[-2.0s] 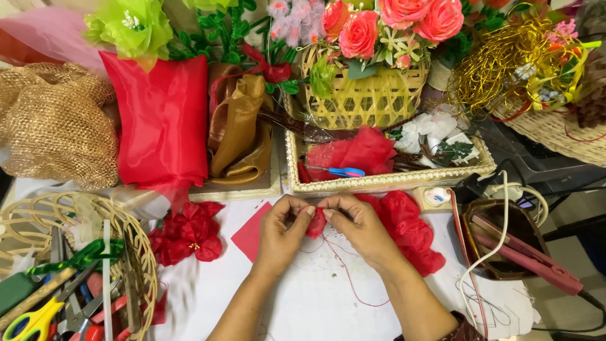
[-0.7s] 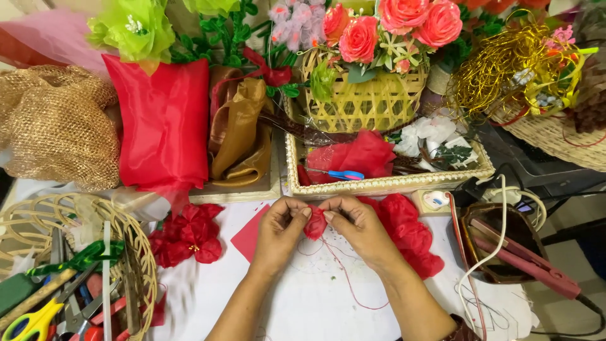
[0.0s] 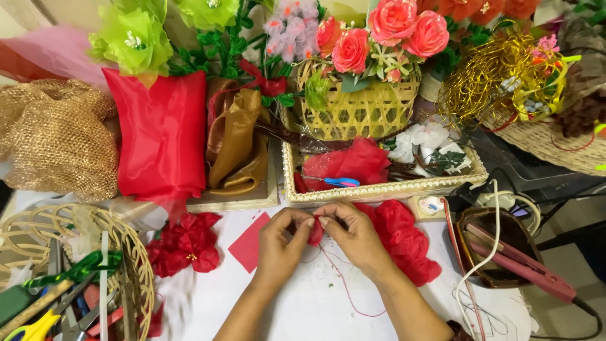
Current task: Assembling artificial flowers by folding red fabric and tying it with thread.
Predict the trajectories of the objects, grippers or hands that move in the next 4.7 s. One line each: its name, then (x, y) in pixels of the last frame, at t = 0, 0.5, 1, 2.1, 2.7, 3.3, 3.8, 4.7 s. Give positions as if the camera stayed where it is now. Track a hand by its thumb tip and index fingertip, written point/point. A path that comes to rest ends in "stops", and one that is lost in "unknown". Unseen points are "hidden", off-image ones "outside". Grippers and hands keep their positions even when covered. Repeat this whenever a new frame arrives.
left hand: (310, 221)/(310, 227) (304, 217)/(302, 224) (306, 219)/(305, 223) (306, 218)/(304, 223) (307, 219)/(306, 222) (313, 222)/(313, 222) (307, 219)/(309, 218) (317, 233)/(320, 231)
right hand: (322, 220)/(314, 214) (320, 222)/(311, 220) (320, 225)/(313, 221) (318, 223)/(316, 219) (317, 223)/(315, 217) (318, 221)/(321, 217) (318, 222)/(315, 212) (324, 218)/(325, 221)

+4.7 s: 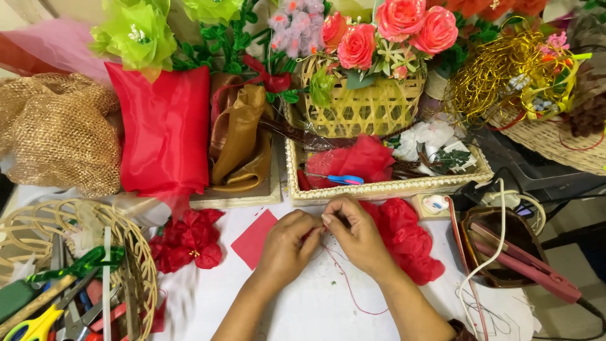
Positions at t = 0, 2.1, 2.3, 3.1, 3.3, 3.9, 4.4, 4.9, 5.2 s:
small red fabric petal: (320, 227) (310, 215) (310, 214) (303, 215) stops
needle with red thread: (344, 273) hidden hidden (349, 296) (334, 320) (323, 269) (322, 268) (321, 268) (330, 272)
left hand: (320, 231)/(323, 229) (305, 218)/(307, 215) (305, 218)/(307, 214) (308, 216)/(309, 214) (308, 219)/(310, 218) (308, 219)/(308, 216) (310, 219)/(309, 216) (312, 222)/(311, 216) (307, 220)/(308, 215)

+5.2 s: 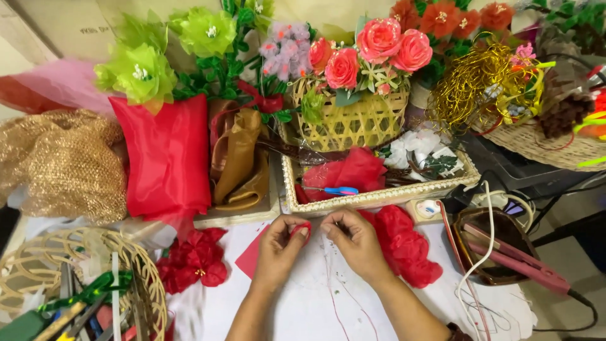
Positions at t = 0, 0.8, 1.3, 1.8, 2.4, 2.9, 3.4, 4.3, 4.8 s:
needle with red thread: (330, 279) (332, 286) (334, 287) (335, 284) (335, 286) (334, 287) (337, 288) (341, 281) (342, 291)
left hand: (305, 230)/(306, 226) (312, 235)/(314, 234) (310, 239)/(310, 238) (301, 230)/(301, 228) (308, 232)/(307, 228) (305, 227)/(306, 226) (302, 226)/(301, 222) (306, 229)/(305, 225) (307, 228)/(307, 226)
right hand: (324, 227)/(325, 227) (328, 222)/(329, 225) (327, 223)/(327, 227) (334, 218)/(329, 216) (318, 230)/(316, 228) (317, 233)/(317, 235) (315, 237)/(316, 237) (319, 231)/(319, 226) (317, 234)/(319, 235)

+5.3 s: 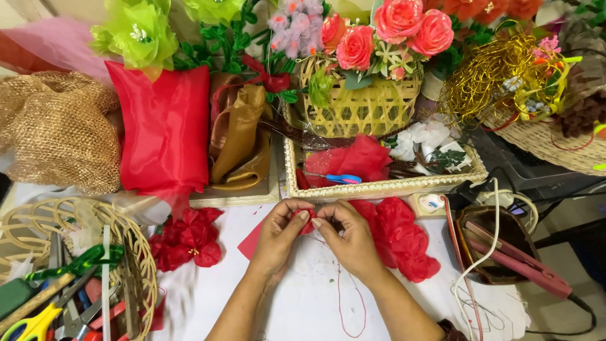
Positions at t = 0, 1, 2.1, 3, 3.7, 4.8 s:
small red fabric petal: (307, 221) (303, 231) (305, 230) (305, 230) (301, 224) (300, 233)
needle with red thread: (339, 280) (340, 266) (342, 267) (340, 258) (333, 267) (334, 260)
left hand: (306, 212)/(310, 203) (311, 224)/(312, 226) (315, 229)/(314, 229) (309, 225)/(310, 227) (303, 214)/(305, 215) (304, 219)/(304, 222)
right hand: (316, 221)/(318, 218) (315, 222)/(320, 229) (320, 221)/(320, 226) (329, 212)/(321, 208) (331, 214)/(333, 200) (352, 199)/(343, 188)

